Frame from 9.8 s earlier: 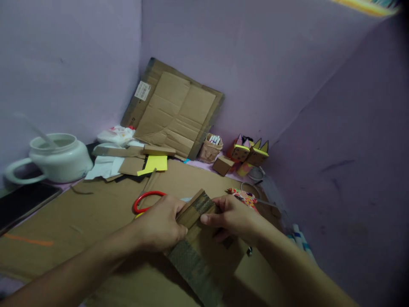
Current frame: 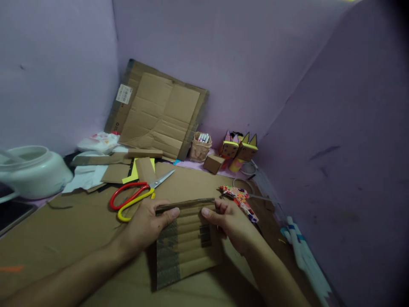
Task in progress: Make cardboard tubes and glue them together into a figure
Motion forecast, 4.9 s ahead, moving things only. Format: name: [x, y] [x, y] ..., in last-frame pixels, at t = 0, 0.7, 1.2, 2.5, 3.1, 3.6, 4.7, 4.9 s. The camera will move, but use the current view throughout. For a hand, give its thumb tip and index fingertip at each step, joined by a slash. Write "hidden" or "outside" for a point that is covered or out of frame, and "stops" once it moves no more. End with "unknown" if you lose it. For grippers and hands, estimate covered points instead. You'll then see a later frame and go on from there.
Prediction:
cardboard piece with barcode and tape: [188, 242] [188, 226] [182, 216] [185, 212] [187, 233] [181, 248] [187, 232] [190, 224]
left hand: [183, 209]/[178, 221] [187, 219]/[186, 210] [181, 207]/[184, 202] [183, 218]/[179, 203] [183, 216]/[179, 204] [178, 215]/[175, 213] [185, 218]/[186, 213] [186, 228]/[186, 218]
right hand: [198, 211]/[201, 214] [200, 206]/[205, 211] [188, 218]/[189, 213] [190, 219]/[191, 210] [200, 209]/[199, 201] [197, 213]/[203, 227] [199, 206]/[196, 206] [204, 202]/[201, 200]

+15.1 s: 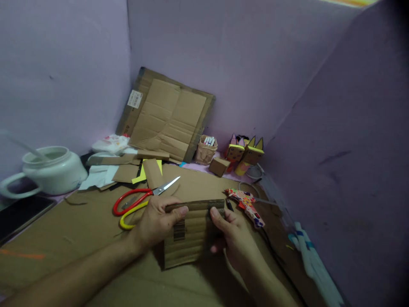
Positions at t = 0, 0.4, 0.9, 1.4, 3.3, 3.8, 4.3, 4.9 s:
cardboard piece with barcode and tape: [194, 232] [183, 221] [193, 208] [201, 218] hidden [199, 257] [198, 253] [199, 249]
left hand: [193, 210]/[186, 222] [183, 195]/[177, 197] [188, 210]/[185, 202] [195, 226]/[194, 196] unknown
right hand: [207, 207]/[203, 216] [192, 230]/[195, 236] [200, 217]/[201, 222] [224, 197]/[217, 198] unknown

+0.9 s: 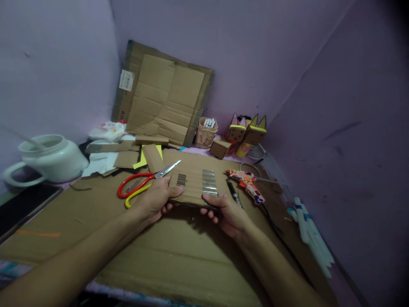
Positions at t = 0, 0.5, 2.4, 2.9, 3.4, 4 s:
cardboard piece with barcode and tape: [194, 188] [202, 196] hidden [201, 230] [200, 227] [201, 223]
left hand: [189, 190]/[186, 183] [196, 203]/[194, 177] unknown
right hand: [201, 196]/[202, 200] [224, 175]/[217, 177] unknown

